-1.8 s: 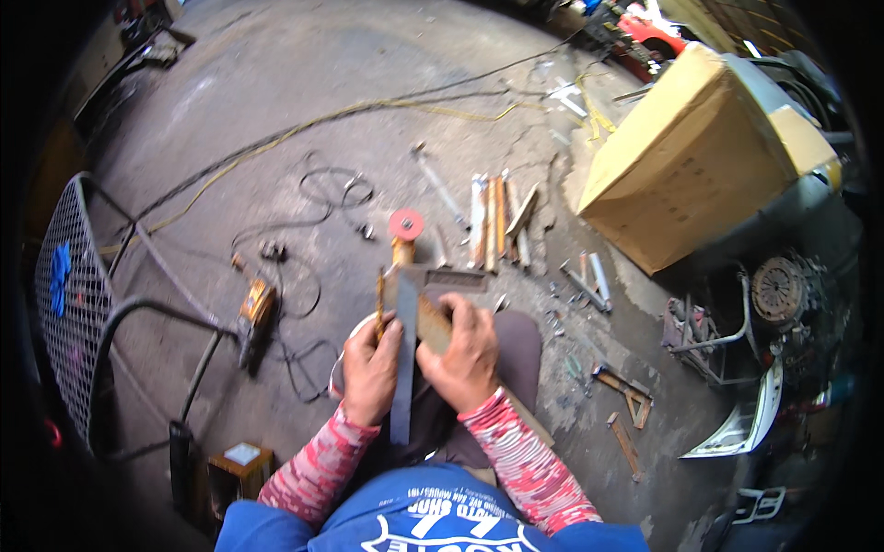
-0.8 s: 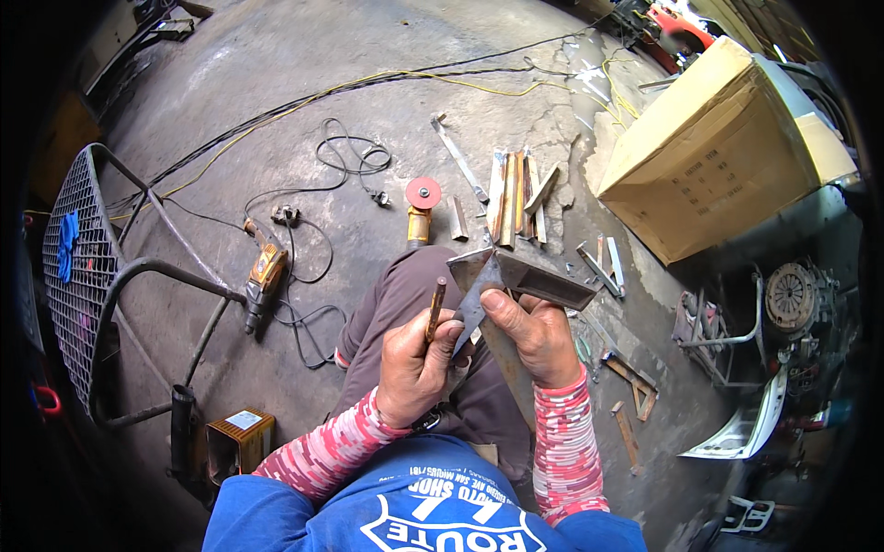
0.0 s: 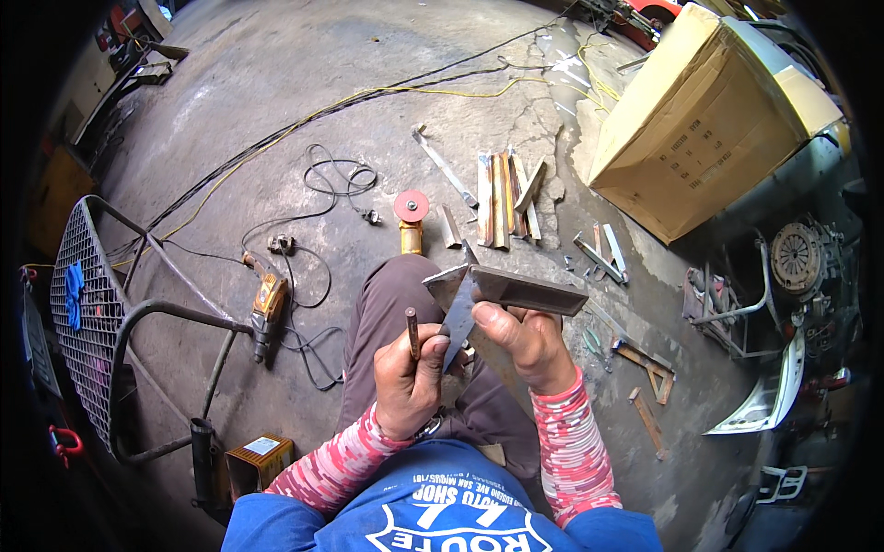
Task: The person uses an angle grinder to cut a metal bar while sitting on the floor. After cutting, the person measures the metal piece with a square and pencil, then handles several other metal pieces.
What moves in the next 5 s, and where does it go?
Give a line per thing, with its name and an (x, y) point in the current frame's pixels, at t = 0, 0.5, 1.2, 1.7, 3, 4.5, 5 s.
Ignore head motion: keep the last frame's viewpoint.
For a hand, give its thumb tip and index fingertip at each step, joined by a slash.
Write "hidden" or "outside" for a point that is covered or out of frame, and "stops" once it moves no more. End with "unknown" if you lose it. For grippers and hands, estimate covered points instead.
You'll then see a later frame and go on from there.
steel try square: (464, 297) (481, 295) (477, 307) (484, 307) (474, 289) (468, 291) (476, 292)
yellow pencil: (413, 333) (426, 332) (422, 345) (433, 334) (437, 301) (437, 308) (443, 307)
left hand: (444, 339)/(449, 338) (452, 338)/(460, 338) (451, 343)/(461, 334) (458, 337)/(465, 337) (452, 321)/(460, 317) (446, 324)/(445, 318) (454, 331)/(461, 322)
right hand: (478, 316)/(470, 291) (498, 289)/(482, 289) (477, 331)/(472, 294) (487, 312)/(483, 288) (480, 278)/(466, 285) (485, 277)/(461, 284) (489, 273)/(466, 286)

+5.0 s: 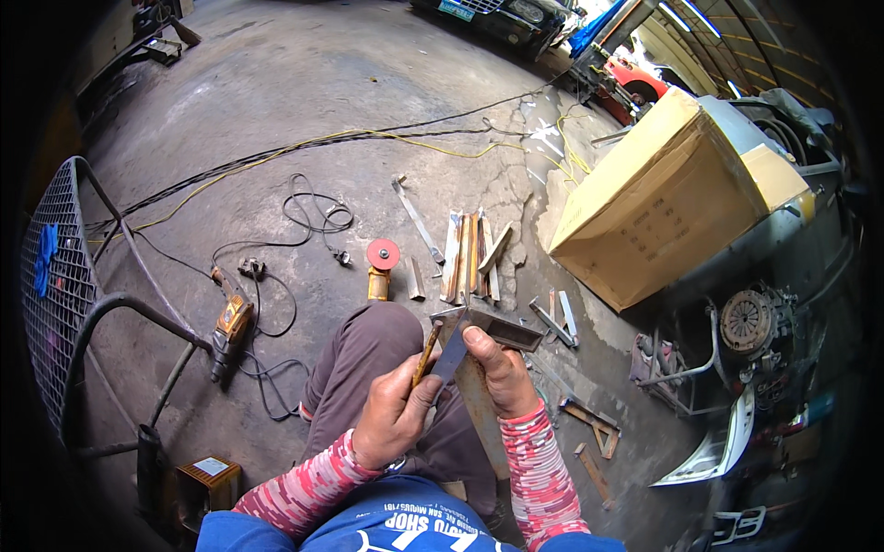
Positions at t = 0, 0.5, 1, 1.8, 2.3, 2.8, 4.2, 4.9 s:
steel try square: (456, 344) (417, 333) (384, 339) (338, 327) (291, 273) (459, 194) (516, 330) (417, 352)
yellow pencil: (425, 355) (397, 341) (357, 346) (309, 339) (251, 293) (432, 184) (500, 322) (399, 359)
long rusty angle iron bar: (478, 395) (456, 399) (440, 378) (579, 319) (523, 263) (521, 257) (538, 379) (457, 371)
left hand: (435, 377)/(440, 369) (409, 366)/(418, 371) (378, 360)/(384, 367) (331, 354)/(349, 360) (292, 315)/(304, 320) (444, 206)/(440, 220) (502, 347)/(504, 354) (411, 382)/(421, 382)
right hand: (470, 328)/(446, 338) (419, 344)/(415, 352) (418, 391)/(446, 339) (561, 374)/(584, 327) (527, 303)/(536, 263) (533, 289)/(531, 253) (538, 404)/(549, 370) (476, 397)/(472, 365)

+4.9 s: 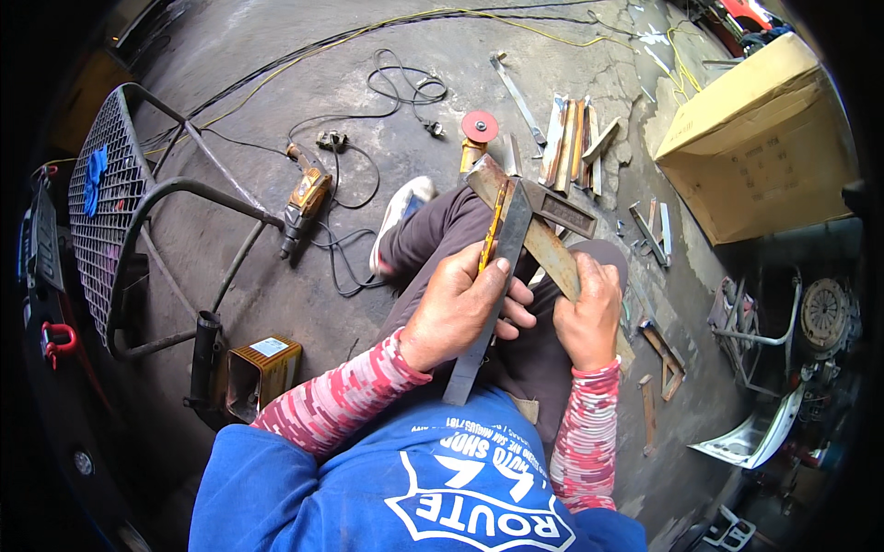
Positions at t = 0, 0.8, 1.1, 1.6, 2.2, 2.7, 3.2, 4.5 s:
steel try square: (515, 224) (464, 185) (470, 186) (470, 189) (480, 191) stops
yellow pencil: (492, 229) (442, 186) (448, 183) (443, 197) (457, 202) (460, 204) (459, 210) (452, 213)
long rusty angle iron bar: (555, 257) (531, 242) (531, 245) (533, 245) (535, 245) (528, 240) (517, 224) (543, 252)
left hand: (503, 258)/(513, 262) (463, 207)/(477, 210) (468, 208)/(483, 209) (468, 215)/(482, 227) (479, 219)/(487, 226) (481, 221)/(491, 221) (479, 230)/(490, 221) (477, 231)/(483, 219)
right hand: (571, 292)/(573, 253) (535, 263)/(538, 218) (511, 239)/(503, 173) (498, 229)/(478, 166) (513, 210)/(479, 157) (504, 211)/(484, 152) (506, 223)/(501, 153) (506, 227)/(507, 186)

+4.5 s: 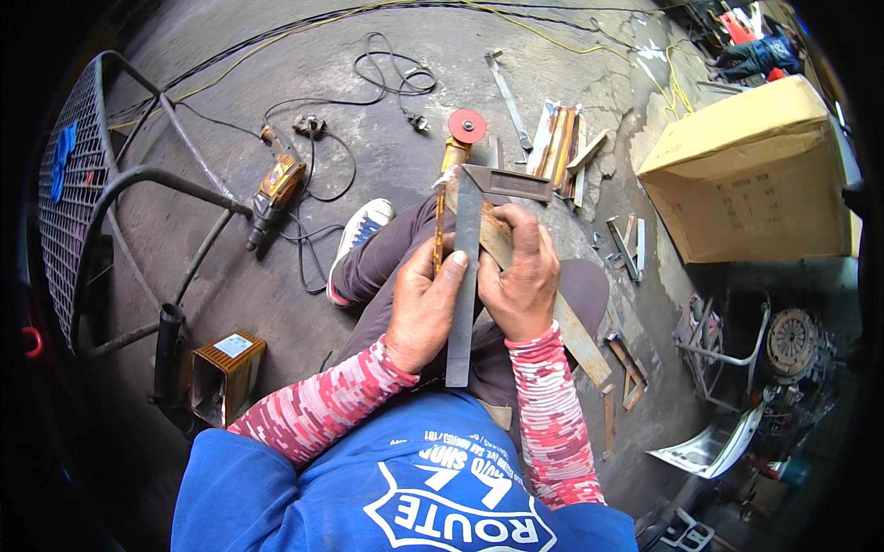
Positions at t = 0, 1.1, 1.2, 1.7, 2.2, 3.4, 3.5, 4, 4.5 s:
yellow pencil: (439, 232) (436, 230) (437, 229) (440, 223) (438, 227) (434, 239) (430, 240) (451, 248) (447, 251)
long rusty angle iron bar: (532, 283) (547, 293) (548, 294) (544, 286) (534, 278) (519, 266) (519, 263) (508, 254) (510, 274)
left hand: (465, 256)/(471, 240) (457, 257)/(462, 235) (456, 257)/(465, 238) (456, 250)/(474, 245) (458, 250)/(470, 240) (457, 254)/(469, 246) (456, 258)/(468, 256) stops
right hand: (495, 251)/(502, 210) (468, 219)/(492, 214) (468, 220)/(492, 215) (469, 219)/(503, 213) (466, 225)/(500, 219) (474, 220)/(518, 175) (473, 221)/(516, 169) (468, 226)/(550, 166) (482, 279)/(535, 219)

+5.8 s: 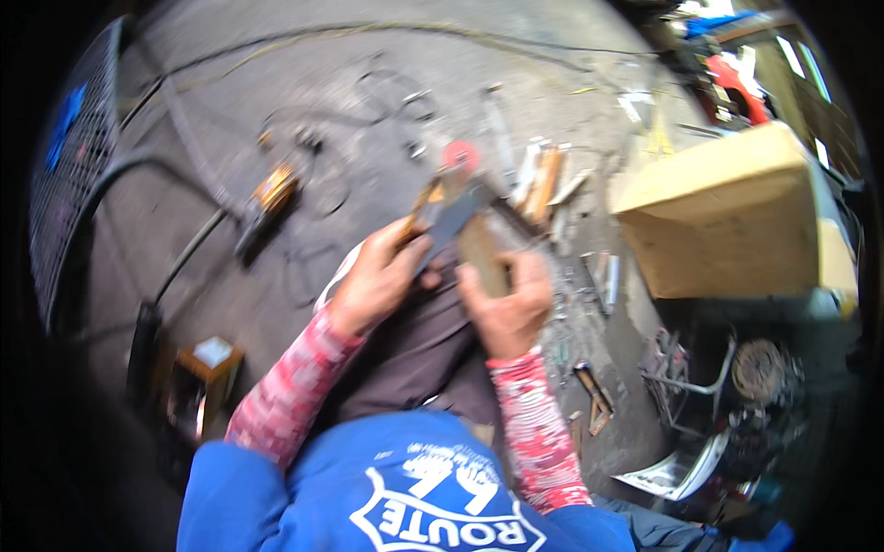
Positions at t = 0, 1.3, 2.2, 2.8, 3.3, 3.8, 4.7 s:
steel try square: (453, 218) (441, 258) (457, 274) (417, 269) (434, 264) (443, 265) (431, 251)
yellow pencil: (417, 210) (373, 277) (421, 276) (375, 287) (393, 290) (406, 290) (379, 291)
long rusty angle iron bar: (486, 265) (499, 341) (499, 327) (464, 324) (473, 322) (477, 322) (507, 338)
left hand: (424, 242)/(434, 240) (413, 316)/(423, 297) (443, 305)/(448, 302) (405, 308)/(405, 312) (419, 305)/(413, 313) (427, 304)/(421, 311) (408, 304)/(406, 298)
right hand: (471, 271)/(500, 261) (494, 361)/(510, 321) (485, 335)/(505, 306) (447, 341)/(473, 301) (456, 340)/(485, 304) (467, 339)/(495, 306) (478, 331)/(524, 310)

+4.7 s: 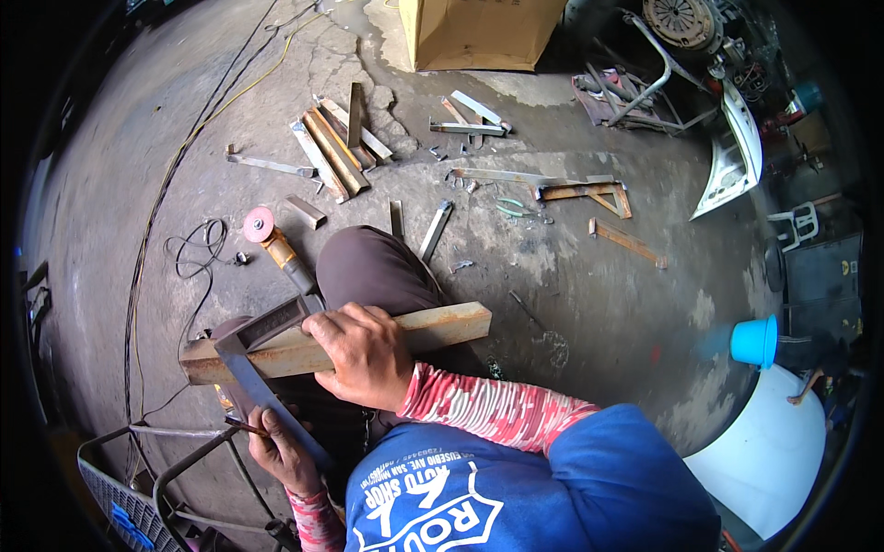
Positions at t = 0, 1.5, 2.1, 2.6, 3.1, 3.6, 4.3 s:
steel try square: (242, 367) (227, 375) (221, 373) (263, 321) (185, 234) (253, 181) (218, 205)
yellow pencil: (247, 426) (263, 432) (248, 424) (255, 370) (148, 312) (225, 199) (190, 246)
long rusty angle iron bar: (338, 348) (355, 339) (558, 281) (544, 354) hidden hidden (443, 185)
left hand: (266, 412)/(275, 400) (274, 413)/(285, 408) (263, 413)/(280, 409) (280, 374)/(295, 375) (187, 327)/(205, 292) (233, 211)/(264, 222) (203, 252)/(244, 243)
right hand: (319, 369)/(309, 327) (334, 360)/(323, 321) (539, 272)/(554, 257) (534, 347)/(542, 343) (493, 382)/(502, 378) (519, 366)/(531, 361) (425, 155)/(442, 161)

